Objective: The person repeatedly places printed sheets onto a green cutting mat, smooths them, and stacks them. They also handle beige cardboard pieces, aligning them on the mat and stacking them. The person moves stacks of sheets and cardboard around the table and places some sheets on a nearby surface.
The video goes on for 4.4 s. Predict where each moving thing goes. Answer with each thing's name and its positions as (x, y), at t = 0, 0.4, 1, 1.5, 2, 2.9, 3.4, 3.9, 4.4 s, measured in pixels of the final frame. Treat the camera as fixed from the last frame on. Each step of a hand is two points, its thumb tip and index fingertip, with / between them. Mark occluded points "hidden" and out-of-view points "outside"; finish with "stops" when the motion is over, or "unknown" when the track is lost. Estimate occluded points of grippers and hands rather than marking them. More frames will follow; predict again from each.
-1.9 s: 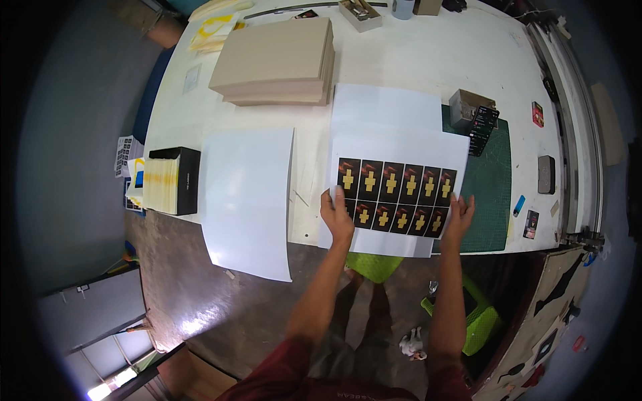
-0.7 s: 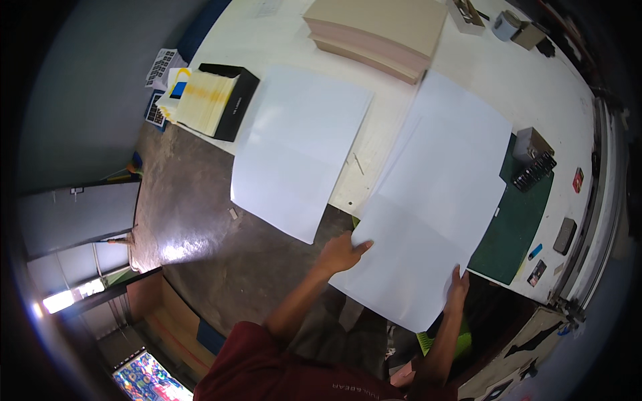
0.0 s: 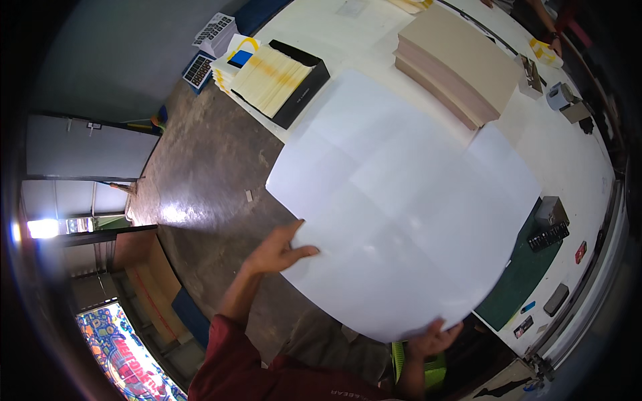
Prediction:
bundle of white-backed printed sheets: (391, 216) (330, 169) (337, 142) (338, 125) stops
bundle of white-backed printed sheets: (507, 175) (507, 175) (507, 175) (507, 175) (483, 202) (482, 218) (478, 224) (480, 224) (484, 225)
left hand: (318, 251)/(316, 224) (272, 170)/(267, 171) (278, 142)/(270, 140) (288, 176)/(275, 173) (434, 234)/(419, 221) (439, 239)/(430, 239) (433, 260)/(421, 251) (411, 266)/(414, 246) (426, 268)/(420, 251)
right hand: (439, 319)/(450, 308) (358, 202)/(367, 202) (401, 290)/(404, 283) (470, 293)/(475, 297) (484, 274)/(480, 282) (479, 290)/(470, 291) (471, 294)/(471, 292) (460, 306)/(477, 299) (469, 302)/(478, 296)

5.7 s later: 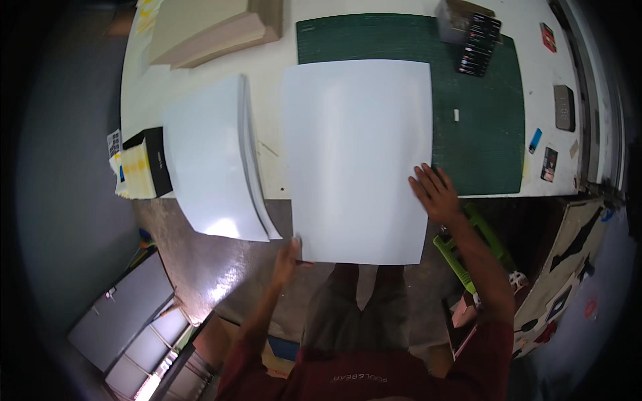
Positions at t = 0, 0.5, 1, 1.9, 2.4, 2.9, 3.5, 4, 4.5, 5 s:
bundle of white-backed printed sheets: (358, 160) (351, 164) (347, 153) (340, 79) (337, 59) (341, 53) (356, 49) (345, 61) stops
left hand: (297, 241)/(305, 247) (284, 205)/(299, 183) (290, 181)/(291, 153) (288, 86)/(264, 67) (303, 73)/(280, 54) (302, 79)/(278, 55) (341, 71)/(318, 49) (319, 84)/(295, 63) (309, 79)/(291, 58) (341, 92)/(319, 65)
right hand: (421, 192)/(411, 178) (411, 194)/(402, 182) (410, 178)/(409, 155) (393, 96)/(413, 70) (360, 84)/(387, 50) (366, 77)/(390, 45) (380, 86)/(397, 59) (355, 86)/(372, 67) (375, 95)/(388, 69) (367, 97)/(384, 74)

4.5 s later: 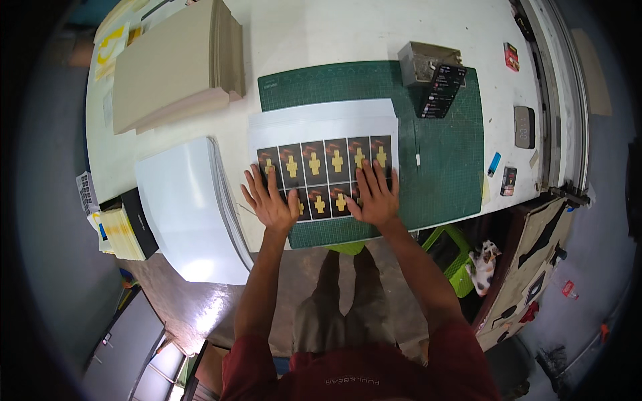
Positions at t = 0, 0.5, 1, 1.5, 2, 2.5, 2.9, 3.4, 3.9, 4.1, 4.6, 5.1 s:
bundle of white-backed printed sheets: (325, 163) (322, 165) (310, 182) (303, 186) (301, 182) (301, 195) (299, 195) (300, 185) (299, 180) (294, 180) (290, 184) (300, 211)
left hand: (289, 184)/(269, 164) (319, 196)/(296, 173) (287, 212)/(256, 187) (282, 209)/(256, 188) (300, 209)/(278, 187) (277, 212)/(248, 192) (283, 216)/(261, 195) (309, 218)/(285, 194) (312, 216)/(291, 191) (297, 220)/(274, 194) (270, 214)/(240, 191) (253, 220)/(232, 209)
right hand: (347, 192)/(357, 166) (340, 198)/(354, 173) (324, 223)/(343, 193) (318, 209)/(340, 184) (335, 206)/(346, 186) (331, 217)/(343, 195) (332, 218)/(342, 195) (326, 219)/(343, 193) (328, 221)/(343, 193) (327, 222)/(342, 194) (323, 209)/(338, 187) (353, 218)/(382, 198)

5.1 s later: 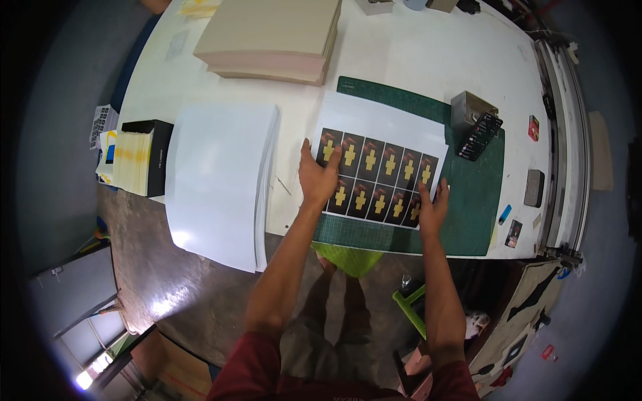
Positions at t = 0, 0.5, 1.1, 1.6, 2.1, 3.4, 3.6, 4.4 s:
bundle of white-backed printed sheets: (379, 162) (382, 197) (366, 221) (375, 275) (295, 281) (162, 191) hidden hidden
thick stack of printed sheets: hidden hidden hidden hidden hidden hidden (160, 202) (154, 269)
left hand: (338, 150)/(306, 142) (274, 202)/(304, 196) (311, 255)/(307, 240) (324, 296)/(309, 296) (240, 306)/(232, 302) (136, 221)/(145, 218) (135, 239)/(144, 238) (112, 313)/(122, 308)
right hand: (422, 184)/(443, 178) (465, 233)/(449, 218) (418, 253)/(416, 254) (426, 299)/(417, 297) (363, 312)/(357, 307) (183, 238)/(197, 232) (179, 248)/(195, 244) (217, 297)/(244, 300)

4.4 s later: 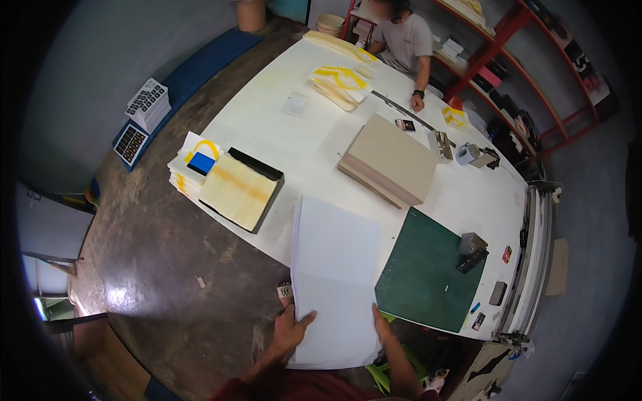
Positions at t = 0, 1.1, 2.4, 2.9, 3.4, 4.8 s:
thick stack of printed sheets: (336, 284) (472, 265) (427, 253) (422, 266) (396, 268) (371, 277)
left hand: (315, 314)/(303, 311) (498, 308)/(475, 294) (399, 245)/(406, 230) (363, 217)/(358, 202) (317, 182)/(340, 204) (300, 196)/(312, 223)
right hand: (374, 305)/(370, 312) (481, 315)/(494, 298) (459, 290)/(464, 277) (468, 292)/(475, 269) (470, 276)/(441, 269) (452, 281)/(433, 292)

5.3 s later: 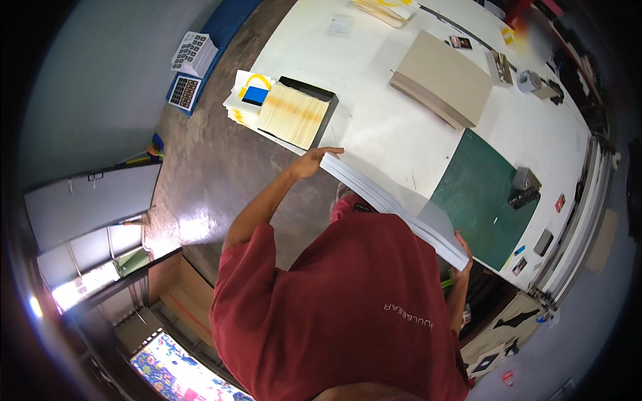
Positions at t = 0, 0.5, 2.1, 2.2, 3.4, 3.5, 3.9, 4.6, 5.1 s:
thick stack of printed sheets: (399, 206) (372, 190) (423, 211) (426, 211) (446, 179) (446, 183) (437, 218) (455, 284) (487, 285)
left hand: (334, 164)/(343, 152) (345, 190)/(341, 164) (429, 201)/(414, 193) (426, 199)/(414, 192) (423, 152)/(414, 147) (431, 160)/(423, 153) (428, 190)/(421, 182) (460, 261)/(457, 255) (496, 262)/(492, 258)

